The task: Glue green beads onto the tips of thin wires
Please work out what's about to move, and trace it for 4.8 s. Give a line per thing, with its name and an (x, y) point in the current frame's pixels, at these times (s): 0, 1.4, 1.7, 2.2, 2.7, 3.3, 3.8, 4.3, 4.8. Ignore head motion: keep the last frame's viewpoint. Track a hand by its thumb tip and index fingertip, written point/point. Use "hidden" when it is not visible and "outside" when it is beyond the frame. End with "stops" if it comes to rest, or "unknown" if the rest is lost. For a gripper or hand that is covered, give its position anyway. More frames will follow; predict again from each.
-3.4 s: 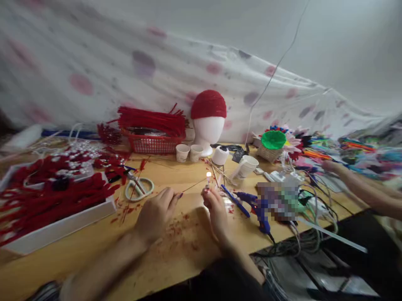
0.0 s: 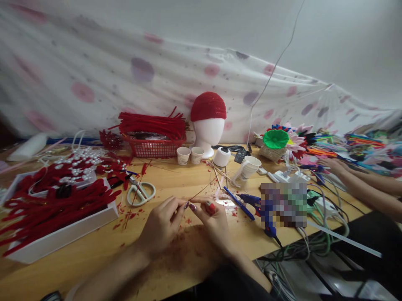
red lighter: (212, 208) (213, 198) (209, 201) (202, 206) (213, 199) (211, 200) (207, 203) (221, 195) (211, 213)
right hand: (191, 204)/(189, 201) (213, 192)/(209, 202) (209, 192)/(207, 204) (200, 198)/(200, 212) (214, 191)/(211, 202) (210, 190)/(208, 204) (207, 194)/(205, 207) (222, 184)/(219, 200) (199, 214)/(211, 220)

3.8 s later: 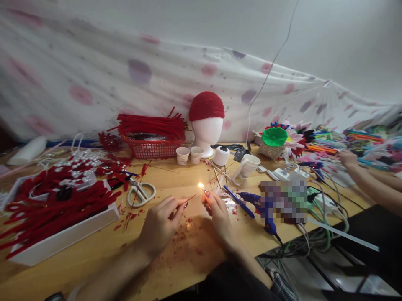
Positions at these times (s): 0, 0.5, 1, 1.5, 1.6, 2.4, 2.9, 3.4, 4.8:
thin reddish wire: (192, 197) (191, 198) (191, 196) (190, 193) (190, 193) (189, 194) (189, 194) (194, 195) (186, 192)
red lighter: (207, 201) (221, 194) (211, 212) (216, 200) (213, 199) (214, 198) (205, 212) (209, 200) (205, 203)
left hand: (182, 205)/(188, 205) (182, 205)/(188, 204) (181, 203)/(186, 202) (179, 201)/(184, 200) (179, 201)/(184, 200) (178, 202)/(184, 201) (182, 201)/(184, 205) (193, 205)/(188, 217) (183, 200)/(185, 212)
right hand: (206, 193)/(205, 206) (221, 183)/(218, 198) (198, 213)/(211, 219) (213, 195)/(214, 206) (211, 194)/(213, 205) (212, 193)/(208, 199) (186, 212)/(193, 215) (193, 199)/(197, 207) (203, 193)/(206, 210)

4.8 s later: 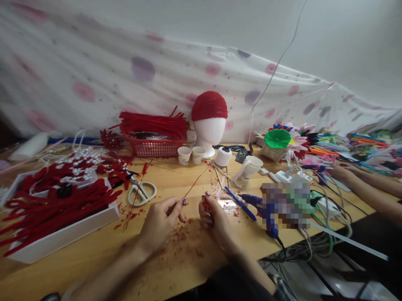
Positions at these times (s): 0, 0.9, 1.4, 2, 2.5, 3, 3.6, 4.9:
thin reddish wire: (188, 192) (191, 198) stops
red lighter: (207, 204) (209, 202) (200, 208) (209, 200) (211, 200) (207, 202) (202, 208) (209, 206)
left hand: (184, 201)/(186, 213) (189, 207)/(189, 221) (190, 206)/(191, 217) (189, 206)/(191, 215) (189, 207)/(192, 216) (189, 207)/(191, 218) (188, 207)/(191, 216) (186, 209)/(191, 209)
right hand: (205, 194)/(208, 211) (208, 193)/(207, 204) (199, 197)/(202, 216) (208, 193)/(208, 205) (209, 191)/(211, 205) (206, 191)/(207, 208) (200, 198)/(203, 216) (194, 206)/(204, 215)

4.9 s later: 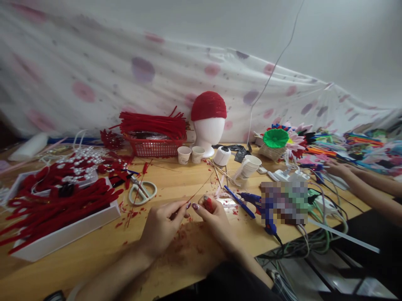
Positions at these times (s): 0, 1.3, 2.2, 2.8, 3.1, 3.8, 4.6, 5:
thin reddish wire: (192, 198) (191, 197) (188, 200) (186, 204) (188, 200) (183, 201) (184, 200) (185, 197)
red lighter: (209, 204) (204, 202) (214, 196) (216, 197) (215, 193) (197, 188) (197, 186) (201, 185)
left hand: (186, 206)/(191, 207) (188, 205)/(191, 214) (179, 209)/(178, 213) (176, 212)/(175, 219) (176, 210)/(176, 214) (175, 210)/(177, 210) (175, 208)/(175, 211) (175, 206)/(174, 210)
right hand: (194, 204)/(204, 213) (191, 202)/(193, 211) (202, 196)/(209, 204) (205, 195)/(206, 201) (207, 193)/(209, 196) (190, 187)/(191, 187) (191, 189)/(200, 180) (194, 186)/(200, 183)

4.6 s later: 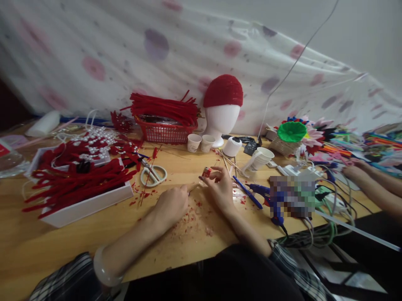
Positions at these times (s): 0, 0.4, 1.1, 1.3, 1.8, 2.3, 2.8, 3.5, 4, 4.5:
thin reddish wire: (194, 186) (195, 184) (193, 188) (194, 187) (193, 187) (191, 183) (195, 181) (257, 182) (234, 183) (217, 191)
red lighter: (209, 174) (213, 173) (228, 176) (230, 177) (218, 183) (221, 183) (199, 193) (321, 188) (334, 184) (297, 179)
left hand: (185, 193)/(185, 196) (185, 191)/(184, 195) (184, 193)/(188, 190) (185, 189)/(185, 194) (184, 190)/(181, 190) (179, 185)/(181, 187) (188, 184)/(189, 181) (203, 196)/(202, 160) (200, 193)/(197, 197) (184, 203)/(182, 212)
right hand: (202, 176)/(211, 169) (206, 174)/(211, 172) (231, 169)/(226, 184) (234, 169)/(228, 186) (219, 172)/(217, 189) (223, 170)/(219, 191) (202, 194)/(195, 186) (291, 177)/(282, 187) (313, 169)/(298, 186) (278, 166)/(273, 179)

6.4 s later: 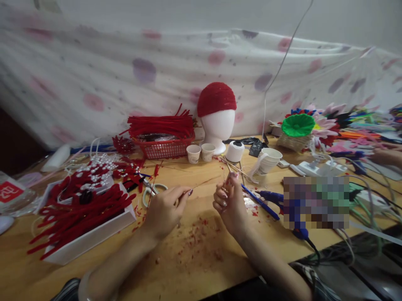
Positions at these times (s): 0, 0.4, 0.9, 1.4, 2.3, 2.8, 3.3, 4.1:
thin reddish wire: (198, 186) (202, 175) (207, 179) (209, 182) (211, 184) (212, 184) (211, 183) (207, 181)
red lighter: (227, 187) (220, 191) (219, 193) (225, 190) (224, 189) (236, 185) (227, 189) (224, 192)
left hand: (189, 192)/(193, 193) (197, 179)/(201, 179) (200, 184)/(204, 186) (202, 186)/(205, 187) (204, 188)/(207, 190) (204, 189)/(207, 191) (203, 188)/(206, 190) (198, 186)/(202, 186)
right hand: (229, 175)/(224, 190) (221, 182)/(221, 203) (220, 183)/(219, 202) (226, 180)/(224, 198) (226, 180)/(225, 197) (238, 175)/(234, 190) (228, 179)/(226, 195) (226, 181)/(225, 197)

